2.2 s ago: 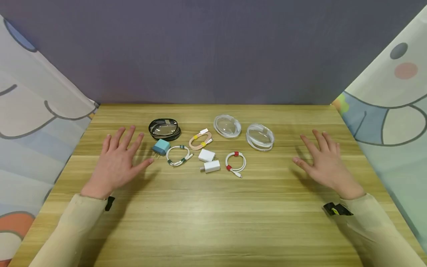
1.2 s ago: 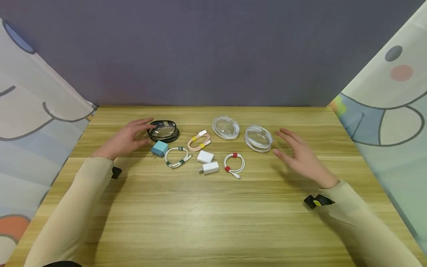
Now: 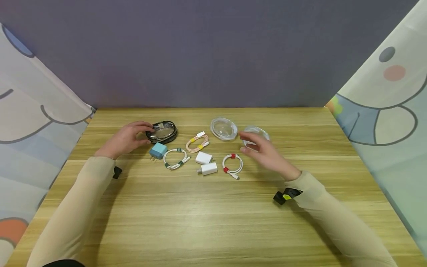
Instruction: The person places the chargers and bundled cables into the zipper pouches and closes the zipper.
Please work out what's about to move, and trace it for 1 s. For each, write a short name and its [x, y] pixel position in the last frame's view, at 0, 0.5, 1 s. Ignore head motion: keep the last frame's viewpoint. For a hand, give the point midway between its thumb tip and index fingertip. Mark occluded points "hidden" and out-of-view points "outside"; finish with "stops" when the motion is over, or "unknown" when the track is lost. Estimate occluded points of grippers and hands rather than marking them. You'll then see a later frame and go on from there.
right hand: [240, 141] [228, 142] [215, 143]

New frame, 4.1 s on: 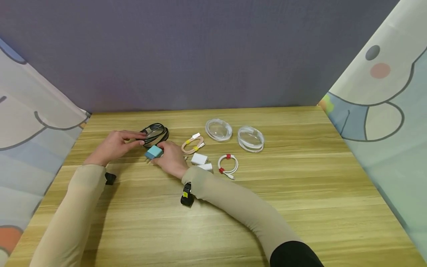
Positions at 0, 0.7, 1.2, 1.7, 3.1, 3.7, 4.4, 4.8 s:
black-rimmed clear zipper pouch: [154, 135] [152, 136] [152, 138] [152, 142] [153, 144] stops
blue charger: [153, 153] [158, 149] [160, 145] [159, 143] stops
right hand: [149, 155] [154, 149] [156, 145] [154, 143] [158, 145] [162, 144] [174, 152] [177, 162]

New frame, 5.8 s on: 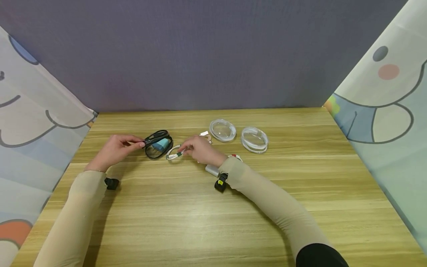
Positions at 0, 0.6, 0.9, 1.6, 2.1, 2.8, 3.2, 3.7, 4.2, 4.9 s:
white coiled cable with green ties: [175, 153] [169, 145] [163, 144] [158, 148] stops
left hand: [139, 144] [139, 144] [140, 143] [140, 143] [140, 144] [146, 151] [145, 144] [150, 145] [150, 149] [151, 152]
right hand: [177, 154] [172, 147] [164, 146] [159, 147] [163, 144] [165, 142] [165, 142] [166, 144] [165, 144] [168, 141]

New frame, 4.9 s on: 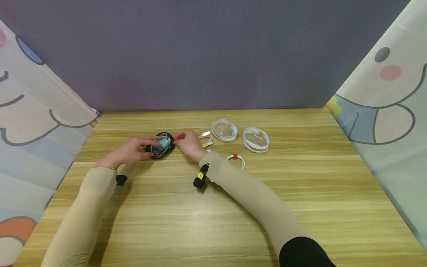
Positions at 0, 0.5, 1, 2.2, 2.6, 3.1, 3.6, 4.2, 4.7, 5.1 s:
black-rimmed clear zipper pouch: [161, 145] [163, 148] [166, 151] [180, 169] [189, 177] [197, 182] [198, 182] stops
blue charger: [163, 142] [165, 145] [168, 148] [184, 167] [192, 175] [201, 180] stops
white coiled cable with green ties: [162, 147] [164, 149] [166, 152] [182, 170] [190, 177] [199, 182] [200, 182] stops
white charger: hidden hidden [214, 170] [215, 164] [219, 158] [219, 154] stops
left hand: [153, 152] [154, 154] [157, 157] [172, 175] [180, 182] [189, 187] [190, 186] [191, 186] [197, 190] [193, 194]
right hand: [171, 141] [174, 140] [179, 147] [203, 182] [208, 172] [205, 170] [207, 173] [208, 173] [210, 171] [212, 173]

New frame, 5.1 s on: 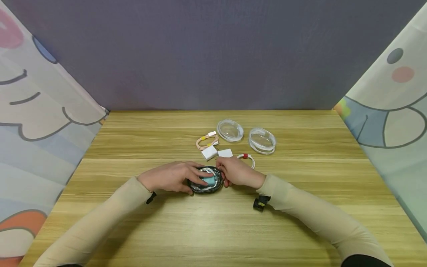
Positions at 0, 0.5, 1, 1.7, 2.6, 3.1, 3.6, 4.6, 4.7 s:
left hand: [198, 193] [198, 194] [199, 193] [197, 190] [203, 190] [203, 190] [204, 189] [203, 178] [203, 178]
right hand: [217, 173] [221, 175] [226, 183] [226, 183] [225, 176] [227, 183] [227, 184] [224, 174] [225, 176]

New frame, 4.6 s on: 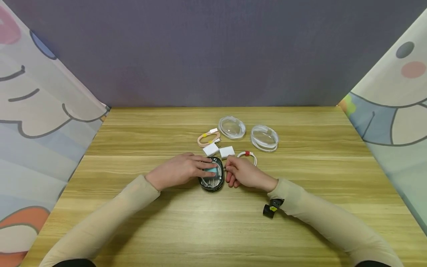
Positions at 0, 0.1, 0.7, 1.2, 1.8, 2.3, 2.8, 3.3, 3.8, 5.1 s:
left hand: [204, 177] [204, 176] [204, 176] [201, 178] [201, 179] [200, 178] [200, 177] [201, 175] [203, 182] [204, 186]
right hand: [226, 172] [226, 174] [228, 186] [226, 176] [226, 176] [228, 179] [229, 191] [229, 177] [227, 171] [229, 178]

